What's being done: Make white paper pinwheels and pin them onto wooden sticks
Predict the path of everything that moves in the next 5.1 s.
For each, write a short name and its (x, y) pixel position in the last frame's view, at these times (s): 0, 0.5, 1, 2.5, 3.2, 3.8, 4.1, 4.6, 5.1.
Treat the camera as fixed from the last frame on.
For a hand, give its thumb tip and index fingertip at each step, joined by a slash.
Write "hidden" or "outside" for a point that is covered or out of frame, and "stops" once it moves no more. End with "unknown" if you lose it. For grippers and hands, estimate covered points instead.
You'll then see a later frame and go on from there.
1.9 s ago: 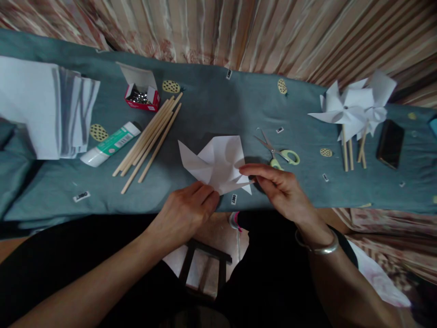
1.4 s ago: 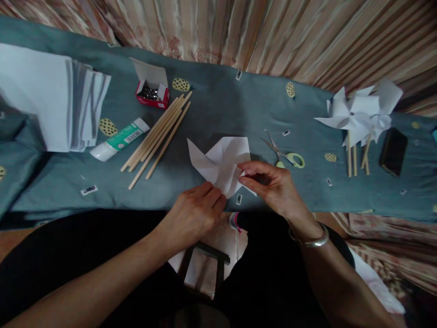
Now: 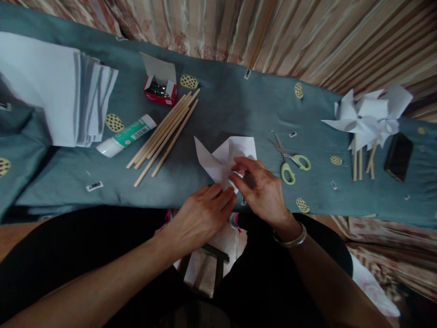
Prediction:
left hand: (229, 207)/(232, 200) (229, 205)/(233, 200) (229, 203)/(233, 197) (232, 206)/(235, 204) (230, 207)/(231, 208) (231, 208)/(232, 205) (229, 206)/(229, 208) (228, 204)/(235, 196) (202, 184)/(213, 178)
right hand: (234, 176)/(231, 161) (234, 176)/(230, 164) (235, 174)/(230, 163) (234, 173)/(229, 164) (233, 184)/(220, 164) (237, 182)/(225, 165) (237, 187)/(226, 170) (259, 150)/(255, 126) (260, 158)/(254, 140)

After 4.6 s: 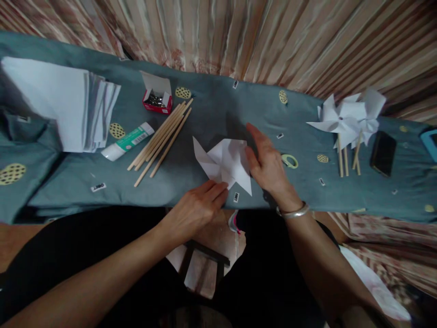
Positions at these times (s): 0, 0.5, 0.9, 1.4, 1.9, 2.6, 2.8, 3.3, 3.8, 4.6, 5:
white paper pinwheel without a stick: (224, 165) (219, 161) (218, 174) (217, 173) stops
left hand: (220, 200)/(227, 193) (195, 182)/(206, 177) (223, 211)/(223, 197) (215, 207)/(222, 200) (217, 209)/(222, 205) (222, 211)/(223, 207) (220, 208)/(223, 205) (219, 207)/(224, 203) (219, 207)/(224, 204) (220, 207)/(225, 200) (220, 208)/(225, 199)
right hand: (247, 150)/(243, 129) (249, 157)/(244, 141) (248, 183)/(247, 166) (249, 190)/(239, 183) (231, 189)/(228, 185) (230, 185)/(227, 181) (230, 186)/(228, 181) (229, 187)/(227, 182) (231, 184)/(232, 174) (228, 183)/(230, 176) (228, 186)/(226, 182)

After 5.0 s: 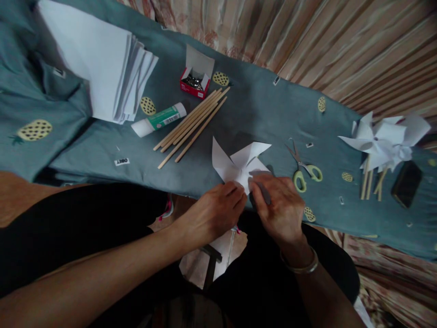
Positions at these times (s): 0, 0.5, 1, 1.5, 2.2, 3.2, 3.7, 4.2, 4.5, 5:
white paper pinwheel without a stick: (240, 169) (240, 169) (240, 169) (240, 170) (239, 170) (242, 168) (244, 171) (238, 167) (255, 157) (270, 143)
left hand: (237, 206)/(244, 198) (236, 207)/(242, 199) (236, 207)/(242, 199) (237, 206)/(243, 198) (237, 207)/(240, 201) (235, 205)/(238, 205) (219, 178)/(220, 161) (214, 170)/(203, 131) (223, 156)/(205, 124) (272, 167)/(258, 152)
right hand: (254, 186)/(250, 181) (249, 190)/(240, 175) (248, 190)/(241, 174) (249, 190)/(242, 174) (245, 191)/(240, 173) (261, 171)/(267, 154) (262, 173)/(267, 155) (261, 163)/(262, 149) (285, 154)/(283, 144) (310, 149)/(306, 135)

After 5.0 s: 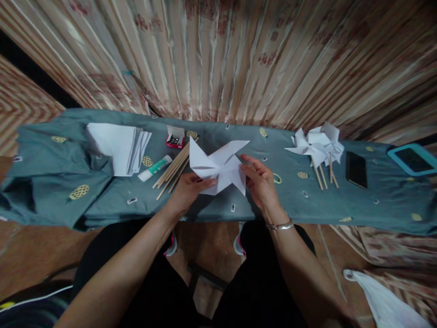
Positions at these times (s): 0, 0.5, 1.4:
left hand: (220, 180)/(217, 174) (220, 181)/(216, 172) (220, 170)/(213, 162)

